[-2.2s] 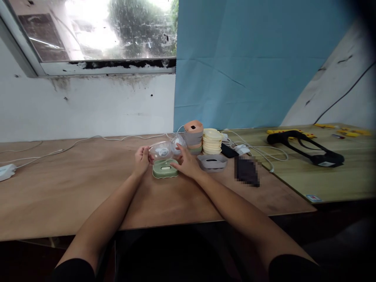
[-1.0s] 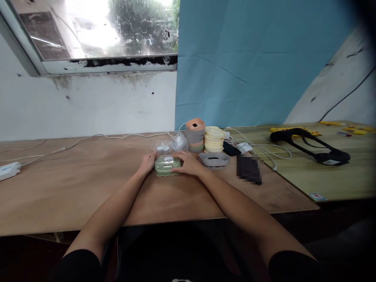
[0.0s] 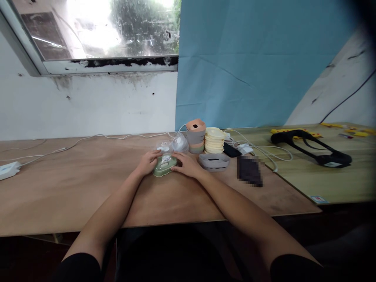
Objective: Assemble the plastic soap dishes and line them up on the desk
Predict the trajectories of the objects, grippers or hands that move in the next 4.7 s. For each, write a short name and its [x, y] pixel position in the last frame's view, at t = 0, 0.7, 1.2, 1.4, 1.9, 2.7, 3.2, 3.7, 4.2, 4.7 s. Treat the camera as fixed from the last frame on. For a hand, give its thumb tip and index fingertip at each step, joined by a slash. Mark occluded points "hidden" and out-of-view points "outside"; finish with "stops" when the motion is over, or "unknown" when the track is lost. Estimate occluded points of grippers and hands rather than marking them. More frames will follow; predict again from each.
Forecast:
green soap dish: [164, 167] [157, 171] [151, 166] [141, 161] [127, 149] [110, 155] stops
clear plastic lid: [165, 161] [158, 165] [152, 160] [141, 156] [126, 146] [110, 150] stops
cream soap dish base: [214, 131] [214, 131] [214, 131] [214, 131] [214, 131] [214, 132] [218, 132] [176, 145] [170, 167] [171, 167]
left hand: [158, 159]/[163, 155] [161, 162]/[162, 161] [151, 156]/[150, 153] [139, 151]/[136, 149] [136, 152]/[128, 148] [135, 148]/[133, 147] [148, 160]/[145, 156] [145, 151]/[142, 145] [165, 169]/[164, 160] [165, 173]/[164, 154]
right hand: [172, 169]/[170, 155] [174, 170]/[171, 160] [174, 170]/[170, 162] [174, 170]/[171, 161] [174, 170]/[171, 162] [214, 137]/[213, 134] [221, 139]/[221, 137] [189, 151]/[188, 150] [179, 162]/[179, 156] [187, 155]/[190, 147]

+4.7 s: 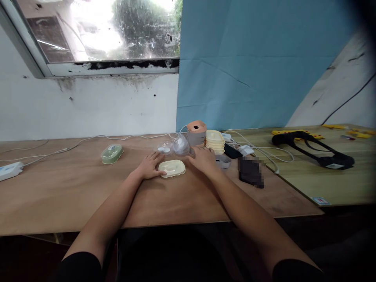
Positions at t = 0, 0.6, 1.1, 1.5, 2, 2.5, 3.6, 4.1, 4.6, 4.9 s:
gray slotted soap dish insert: [222, 161] [215, 159] [212, 157] [166, 153] [169, 150] [169, 154] [169, 163] [168, 166] stops
left hand: [166, 174]/[165, 155] [168, 178]/[169, 160] [166, 175]/[167, 160] [152, 149]/[158, 151] [156, 150]/[159, 157] [159, 153]/[160, 159] [158, 159]/[154, 168] [161, 164]/[154, 168] [161, 156]/[156, 147] [159, 155]/[158, 152]
right hand: [188, 156]/[191, 148] [185, 160]/[187, 152] [190, 156]/[187, 152] [178, 165]/[173, 159] [181, 156]/[180, 145] [182, 152]/[180, 144] [176, 164]/[182, 165] [177, 177]/[174, 159] stops

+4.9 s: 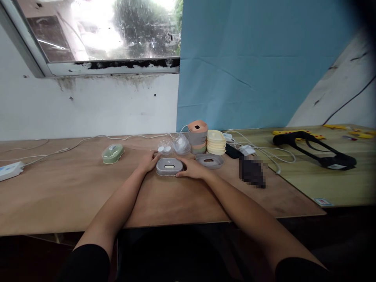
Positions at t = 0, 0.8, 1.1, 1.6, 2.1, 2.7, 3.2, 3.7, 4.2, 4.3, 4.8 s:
green soap dish: [113, 155] [113, 155] [113, 155] [113, 155] [113, 155] [113, 155] [113, 155] [113, 155] [113, 155] [112, 155] [104, 157]
clear plastic lid: [113, 150] [113, 150] [113, 150] [113, 150] [113, 150] [113, 150] [113, 150] [113, 150] [113, 150] [112, 150] [105, 151]
gray slotted soap dish insert: [169, 166] [168, 166] [168, 166] [168, 166] [168, 167] [168, 167] [160, 165] [164, 165] [138, 151] [134, 151] [124, 150]
clear plastic lid: [164, 147] [165, 150] [166, 152] [167, 155] [168, 160] [168, 162] [159, 160] [164, 160] [138, 147] [134, 147] [124, 146]
left hand: [160, 155]/[158, 152] [154, 153]/[153, 149] [155, 151]/[157, 148] [155, 151]/[158, 148] [160, 154]/[159, 163] [162, 157]/[161, 163] [148, 149]/[145, 147] [169, 171]/[168, 158] [144, 157]/[142, 147] [143, 155]/[138, 147] [128, 152]/[122, 148]
right hand: [177, 177]/[173, 158] [178, 165]/[180, 147] [178, 163]/[179, 146] [177, 166]/[178, 150] [177, 170]/[177, 162] [178, 170]/[176, 164] stops

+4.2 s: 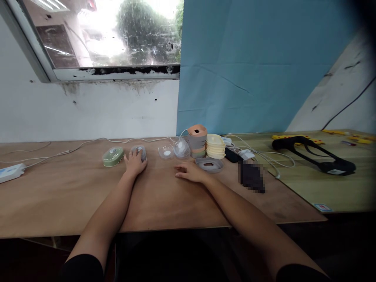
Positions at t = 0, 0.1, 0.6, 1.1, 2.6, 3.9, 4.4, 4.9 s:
green soap dish: [113, 158] [112, 158] [105, 159] [98, 159] stops
clear plastic lid: [113, 153] [112, 153] [105, 154] [99, 154] stops
gray slotted soap dish insert: [138, 154] [134, 153] [124, 153] [118, 153] [116, 156] stops
clear plastic lid: [138, 150] [134, 150] [124, 149] [118, 149] stops
cream soap dish base: [215, 139] [215, 139] [215, 139] [215, 139] [217, 136] [165, 165] [165, 168] [165, 170]
left hand: [144, 160]/[143, 150] [143, 158]/[138, 150] [129, 155]/[122, 151] [125, 154]/[112, 150] [150, 163]/[145, 160] [157, 160]/[158, 159] [157, 163]/[158, 160] [158, 165]/[158, 165]
right hand: [176, 175]/[174, 167] [176, 175]/[174, 167] [176, 175]/[174, 167] [182, 161]/[180, 159] [220, 144]/[219, 143] [180, 162]/[178, 160] [191, 156]/[191, 156] [193, 166]/[191, 158]

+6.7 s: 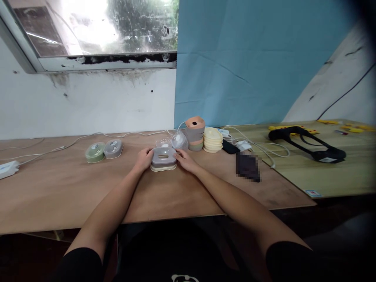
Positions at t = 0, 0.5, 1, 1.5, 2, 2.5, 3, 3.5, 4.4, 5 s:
clear plastic lid: [164, 143] [164, 143] [164, 143] [163, 146] [163, 142] [161, 147] [162, 149] [162, 152] [160, 158] [161, 157]
left hand: [153, 151]/[156, 151] [153, 157]/[155, 160] [163, 153]/[164, 151] [166, 156]/[166, 154] [163, 154]/[159, 153] [154, 147]/[149, 138] [155, 146]/[151, 140] [154, 150]/[151, 155] [153, 153]/[153, 155] [154, 152]/[154, 153]
right hand: [174, 153]/[173, 150] [172, 158]/[171, 158] [171, 159]/[170, 156] [172, 159]/[171, 156] [172, 159]/[171, 156] [172, 156]/[175, 147] [170, 161]/[173, 145] [173, 159]/[172, 148] [171, 163]/[169, 151] [171, 164]/[170, 151]

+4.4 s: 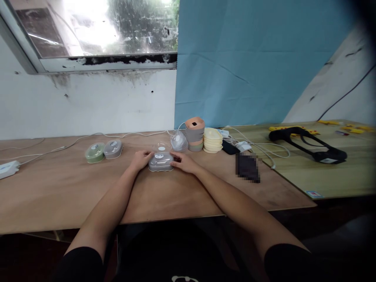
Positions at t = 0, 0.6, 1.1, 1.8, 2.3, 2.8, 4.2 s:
gray slotted soap dish insert: [160, 164] [161, 163] [162, 163] [162, 162] [162, 161] [135, 151] [126, 149]
clear plastic lid: [160, 158] [161, 158] [162, 158] [162, 157] [162, 157] [135, 146] [126, 144]
left hand: [153, 154]/[153, 155] [154, 153]/[154, 154] [154, 153]/[154, 154] [155, 153]/[156, 153] [166, 164]/[163, 153] [142, 155]/[144, 147] [135, 151]/[128, 145]
right hand: [170, 164]/[168, 152] [171, 165]/[169, 152] [172, 165]/[170, 151] [171, 164]/[169, 152] [167, 165]/[167, 155] [174, 159]/[172, 156] [208, 140]/[214, 136]

